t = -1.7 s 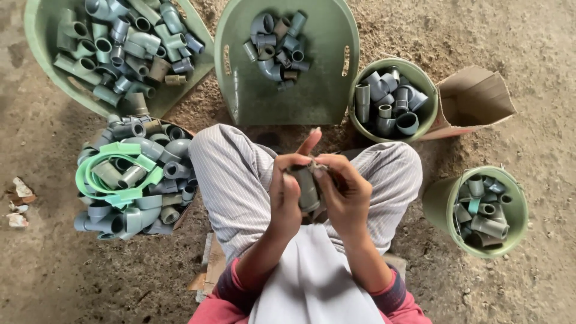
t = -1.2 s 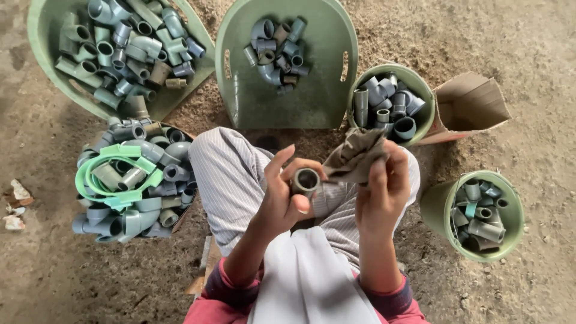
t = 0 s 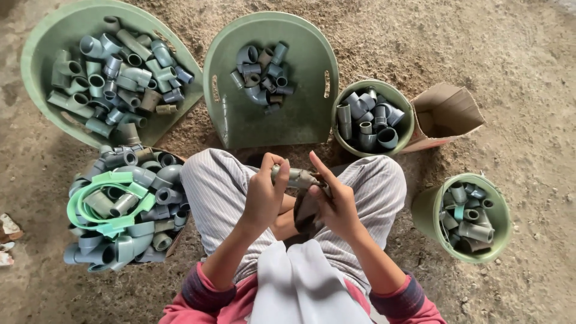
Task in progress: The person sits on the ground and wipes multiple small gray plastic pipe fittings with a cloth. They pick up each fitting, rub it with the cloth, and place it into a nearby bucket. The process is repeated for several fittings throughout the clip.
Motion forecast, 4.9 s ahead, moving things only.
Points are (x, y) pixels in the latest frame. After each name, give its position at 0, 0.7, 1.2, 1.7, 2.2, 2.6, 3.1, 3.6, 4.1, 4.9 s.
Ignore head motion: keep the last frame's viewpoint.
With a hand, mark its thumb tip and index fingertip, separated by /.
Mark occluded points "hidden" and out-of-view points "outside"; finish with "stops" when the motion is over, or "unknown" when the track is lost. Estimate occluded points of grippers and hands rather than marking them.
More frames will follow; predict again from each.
gray-brown cloth: (309, 207) (314, 175) (298, 182) (305, 174) (298, 173) (305, 175) (331, 167) (298, 143) (319, 190) (386, 144)
gray straight pipe coupling: (293, 178) (286, 176) (283, 175) (294, 184) (292, 176) (293, 185) (280, 167) (287, 175) (296, 166) (372, 111)
left hand: (286, 163)/(284, 169) (290, 183)/(286, 152) (268, 173)/(279, 161) (289, 165)/(290, 148) (292, 171)/(283, 146) (283, 162)/(289, 158) (268, 172)/(268, 147) (275, 160)/(294, 145) (278, 158)/(292, 135) (365, 113)/(363, 100)
right hand: (312, 188)/(314, 156) (326, 172)/(326, 155) (295, 199)/(303, 162) (302, 179)/(310, 153) (307, 167)/(307, 154) (306, 189)/(322, 166) (356, 137)/(341, 134) (300, 187)/(306, 152) (308, 191)/(313, 176) (383, 145)/(398, 137)

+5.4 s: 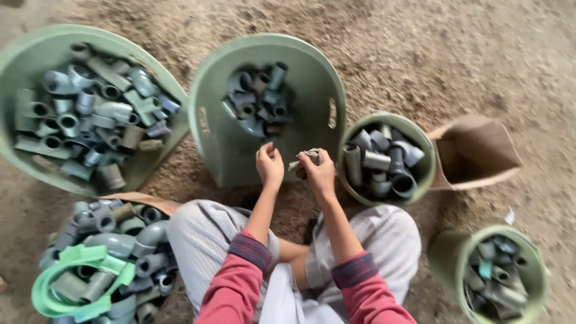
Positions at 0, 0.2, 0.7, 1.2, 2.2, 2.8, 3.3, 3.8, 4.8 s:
gray-brown cloth: (304, 162) (277, 145) (293, 174) (289, 271) (304, 291) (328, 274) (302, 287) outside (315, 323)
gray threaded pipe adapter: (269, 143) (270, 144) (274, 146) (267, 264) (276, 308) outside (260, 306) outside outside
left hand: (275, 150)/(271, 143) (268, 154)/(257, 145) (265, 149)/(261, 142) (278, 254)/(270, 255) (276, 292)/(269, 292) outside/(242, 316) (249, 304)/(249, 295) outside outside
right hand: (300, 153)/(307, 150) (272, 153)/(281, 135) (279, 174)/(286, 148) (290, 288)/(290, 271) (298, 270)/(299, 276) (333, 251)/(325, 233) (285, 304)/(297, 277) (315, 309)/(313, 309) (301, 292)/(300, 287)

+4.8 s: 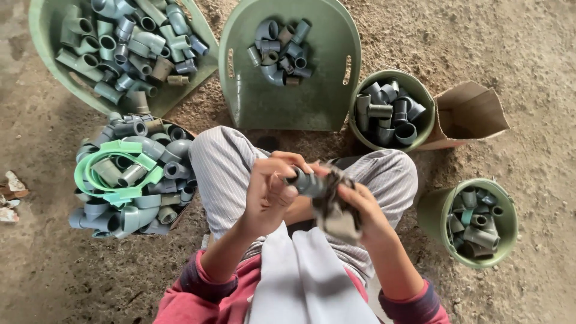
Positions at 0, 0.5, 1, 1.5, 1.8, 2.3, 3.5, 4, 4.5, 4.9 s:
gray-brown cloth: (336, 205) (319, 186) (324, 189) (329, 186) (343, 185) (353, 166) (323, 180) (329, 218) (286, 183) (321, 188)
gray threaded pipe adapter: (307, 184) (300, 183) (305, 183) (312, 180) (315, 176) (315, 163) (297, 165) (312, 177) (301, 176) (293, 175)
left hand: (295, 188)/(290, 175) (292, 177)/(300, 152) (310, 179)/(309, 148) (297, 166)/(303, 142) (295, 155)/(312, 155) (311, 173)/(300, 150) (302, 175)/(291, 156) (316, 192)/(301, 167) (274, 160)/(290, 151) (259, 151)/(287, 150)
right hand: (327, 177)/(324, 180) (315, 197)/(316, 176) (306, 187)/(319, 181) (317, 182)/(325, 183) (332, 182)/(342, 180) (355, 170)/(362, 162) (317, 178)/(322, 171) (328, 185)/(323, 191) (292, 202)/(287, 170) (336, 190)/(331, 200)

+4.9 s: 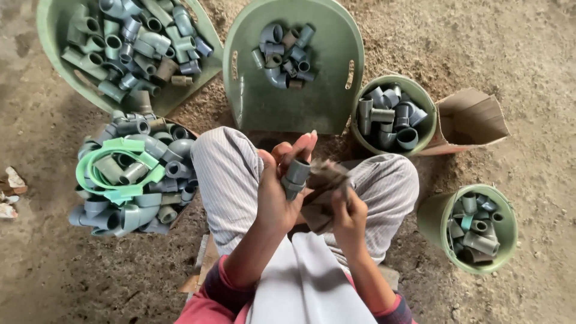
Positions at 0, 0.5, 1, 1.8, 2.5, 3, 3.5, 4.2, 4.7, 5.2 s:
gray-brown cloth: (323, 192) (320, 200) (368, 173) (331, 106) (286, 119) (347, 119) (323, 184) (316, 181) (323, 186) (301, 190)
gray threaded pipe adapter: (295, 177) (309, 189) (380, 153) (412, 92) stops
blue-gray pipe tee fitting: (277, 78) (277, 78) (277, 78) (277, 78) (278, 99) (295, 101) (306, 159) (307, 162) (303, 171) (292, 158)
left hand: (263, 152)/(291, 152) (289, 198)/(341, 168) (371, 134)/(375, 140) (297, 107)/(295, 103) (275, 97)/(264, 100) (290, 97)/(294, 90) (302, 148)/(305, 122) (303, 151)/(310, 143) (287, 172)/(300, 142) (268, 155)/(308, 145)
right hand: (338, 193)/(333, 203) (328, 188)/(312, 187) (391, 157)/(377, 157) (328, 101)/(328, 103) (288, 101)/(288, 112) (370, 100)/(364, 93) (336, 159)/(321, 156) (324, 195)/(321, 179) (325, 189)/(325, 192) (301, 202)/(304, 186)

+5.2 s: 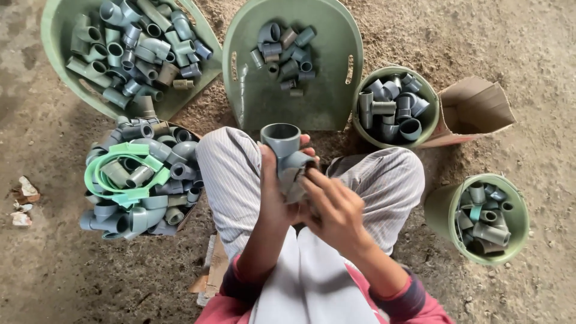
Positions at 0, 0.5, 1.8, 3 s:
gray-brown cloth: (296, 184) (319, 231) (315, 225) (302, 174)
blue-gray pipe tee fitting: (286, 153) (286, 166) (295, 193) (291, 205)
left hand: (262, 151)/(302, 140) (267, 183)/(271, 129) (310, 212)/(289, 174) (271, 177)/(300, 167)
right hand: (297, 197)/(299, 180) (319, 215)/(308, 218) (313, 223)/(307, 223) (327, 202)/(298, 193)

